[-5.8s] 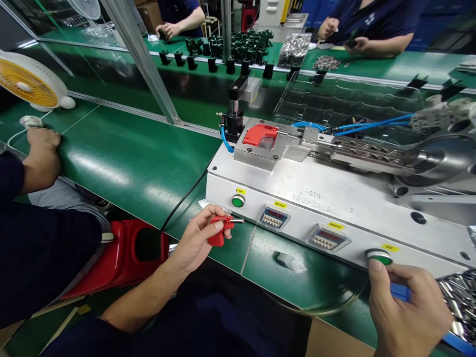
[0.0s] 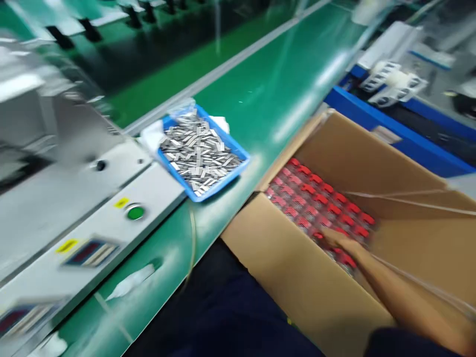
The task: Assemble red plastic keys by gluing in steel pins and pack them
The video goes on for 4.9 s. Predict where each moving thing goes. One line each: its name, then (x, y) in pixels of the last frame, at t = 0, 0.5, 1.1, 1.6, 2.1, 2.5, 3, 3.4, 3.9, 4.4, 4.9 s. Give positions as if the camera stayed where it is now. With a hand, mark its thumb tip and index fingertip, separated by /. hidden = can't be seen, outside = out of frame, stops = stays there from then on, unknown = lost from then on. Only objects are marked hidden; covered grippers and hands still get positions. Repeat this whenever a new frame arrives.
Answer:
red plastic key: hidden (156, 316) (49, 350) (40, 343) outside outside (38, 356) (40, 354) (39, 355) (41, 353) (70, 345)
small white glue bottle: (132, 282) (132, 282) (132, 282) (125, 276) (125, 268) (104, 275) (123, 269) (116, 274) (111, 277) (108, 278) (116, 275)

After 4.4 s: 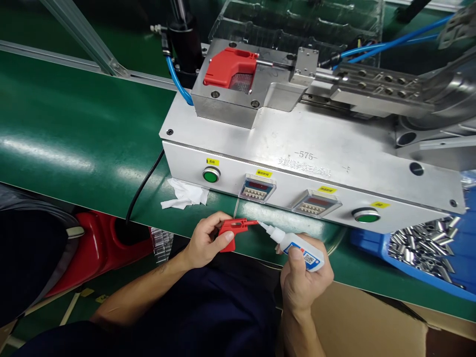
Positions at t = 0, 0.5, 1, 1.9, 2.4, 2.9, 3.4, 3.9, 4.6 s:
red plastic key: (232, 232) (225, 236) (222, 229) (225, 230) (226, 230) (228, 228) (236, 223) stops
small white glue bottle: (297, 249) (280, 239) (286, 240) stops
steel pin: hidden hidden hidden (429, 243) outside outside (294, 15) (279, 48) hidden
left hand: (235, 231)/(234, 229) (231, 231)/(230, 230) (228, 227)/(226, 223) (231, 227)/(229, 223) (232, 227)/(231, 223) (233, 226)/(233, 222) (237, 222)/(238, 224) stops
right hand: (291, 241)/(287, 239) (274, 241)/(276, 232) outside/(431, 276) (424, 244)/(421, 241) outside outside (298, 3)/(298, 18) (297, 33)/(290, 54) (258, 48)/(235, 58)

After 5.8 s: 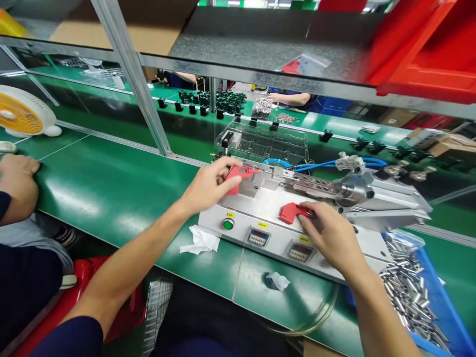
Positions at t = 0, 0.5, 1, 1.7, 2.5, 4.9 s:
red plastic key: (292, 212) (291, 216) (292, 217) (292, 217) (280, 246) hidden
red plastic key: (238, 177) (250, 170) (241, 173) stops
left hand: (238, 179)/(241, 170) (245, 172)/(243, 167) (229, 224)/(231, 222) (243, 228)/(244, 230) (268, 238)/(290, 239) unknown
right hand: (300, 212)/(296, 206) (302, 215)/(297, 208) (347, 264)/(343, 258) (336, 262)/(342, 262) (328, 263)/(339, 261) outside

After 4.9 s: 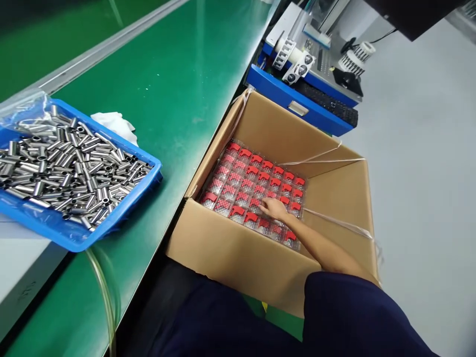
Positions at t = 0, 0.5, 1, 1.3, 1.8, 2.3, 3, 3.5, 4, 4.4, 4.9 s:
red plastic key: hidden (252, 202) outside hidden outside outside hidden hidden outside outside outside
right hand: (258, 211)/(260, 206) (246, 203)/(250, 199) outside unknown

